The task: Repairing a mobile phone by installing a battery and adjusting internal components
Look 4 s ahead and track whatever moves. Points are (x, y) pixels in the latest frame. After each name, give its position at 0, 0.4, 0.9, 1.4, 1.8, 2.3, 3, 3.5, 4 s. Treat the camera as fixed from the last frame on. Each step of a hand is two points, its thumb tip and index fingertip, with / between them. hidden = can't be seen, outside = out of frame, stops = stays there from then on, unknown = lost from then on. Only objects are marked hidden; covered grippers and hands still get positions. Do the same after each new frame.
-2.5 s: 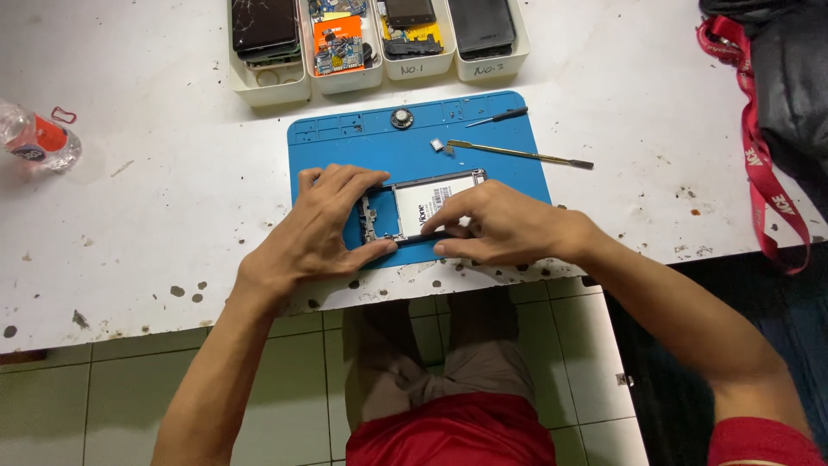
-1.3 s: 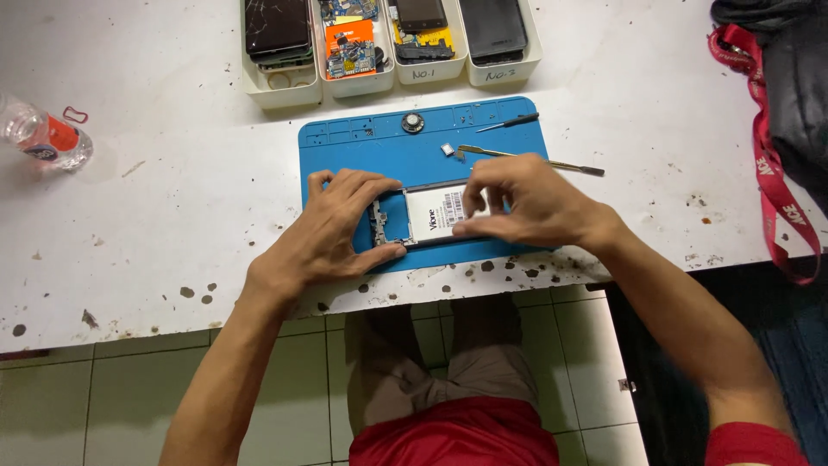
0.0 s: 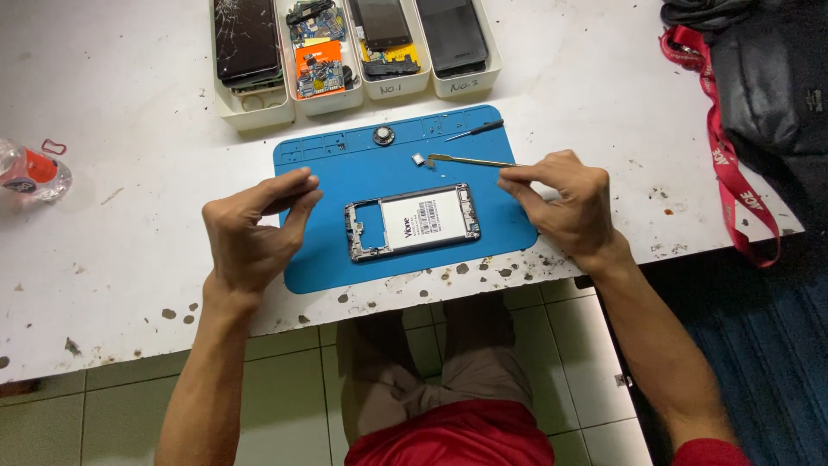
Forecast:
left hand: (318, 195)/(315, 171) (326, 146)/(337, 133) (348, 157)/(374, 162) (358, 199)/(360, 178) (306, 132)/(292, 177) (343, 208)/(358, 193) (347, 211)/(356, 178) (347, 192)/(359, 167) (350, 185)/(361, 162)
right hand: (500, 177)/(498, 174) (465, 244)/(466, 159) (465, 242)/(466, 167) (469, 238)/(467, 174) (472, 239)/(472, 178) (471, 239)/(475, 181) (474, 243)/(480, 185) (454, 282)/(470, 229) (461, 265)/(466, 243)

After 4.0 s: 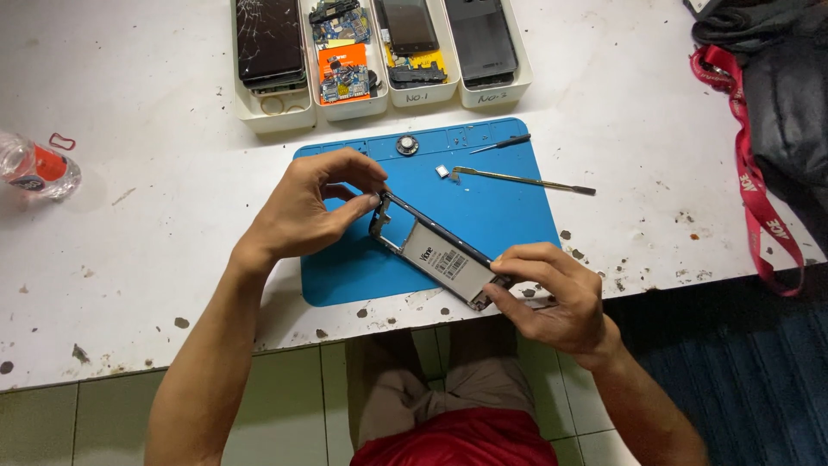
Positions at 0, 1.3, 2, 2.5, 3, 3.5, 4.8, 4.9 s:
phone frame with white battery: (437, 251) (392, 227) stops
metal pry tool: (524, 180) (524, 180) (536, 205) (528, 212) (527, 203) (530, 195) (537, 194) (541, 192)
left hand: (376, 200)/(388, 177) (394, 235)/(427, 208) (417, 245)/(419, 240) (415, 237)/(414, 241) (411, 243)/(429, 223) stops
right hand: (486, 286)/(493, 265) (528, 186)/(526, 154) (495, 197)/(483, 193) (465, 216)/(451, 218) (464, 227)/(449, 220) (465, 225)/(450, 221) (461, 227)/(444, 220) (474, 220)/(458, 201)

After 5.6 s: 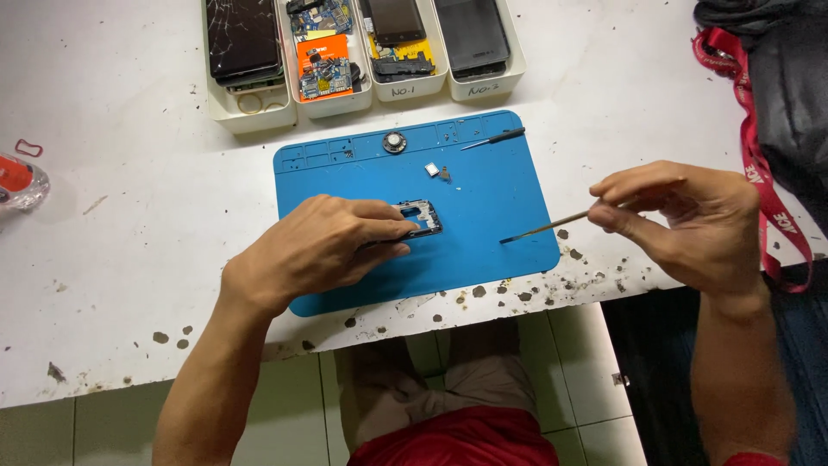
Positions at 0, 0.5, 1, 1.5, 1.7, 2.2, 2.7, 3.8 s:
metal pry tool: (585, 215) (540, 230) (531, 162) (524, 208) (525, 210) (533, 207) (535, 207) (515, 215)
left hand: (402, 252)/(417, 232) (399, 244)/(409, 232) (405, 237)/(415, 243) stops
right hand: (590, 217)/(607, 195) (575, 242)/(548, 225) (517, 173)/(485, 139) (468, 218)/(453, 216) (459, 220)/(458, 226) (466, 217)/(449, 226) (461, 221)/(441, 224) (457, 222)/(434, 224)

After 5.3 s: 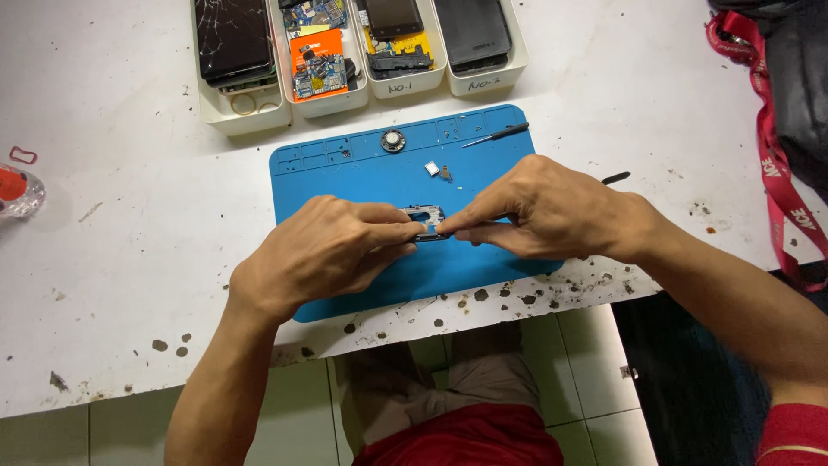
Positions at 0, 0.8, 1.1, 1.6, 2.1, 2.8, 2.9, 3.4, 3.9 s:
metal pry tool: (533, 206) (522, 222) (525, 215) (535, 214) (541, 218) (534, 221) (535, 222) (536, 217) (543, 218)
left hand: (407, 242)/(419, 246) (406, 240)/(418, 246) (407, 240)/(421, 246) (411, 239)/(420, 246) (408, 239)/(420, 245) (407, 237)/(421, 241) (407, 240)/(421, 241) (408, 242)/(420, 246) (409, 247)/(435, 227)
right hand: (464, 229)/(441, 234) (458, 231)/(434, 229) (459, 230)/(436, 232) (463, 228)/(446, 231) (460, 227)/(443, 234) (460, 230)/(443, 230) (464, 233)/(444, 231) (460, 230)/(444, 237) (460, 247)/(437, 230)

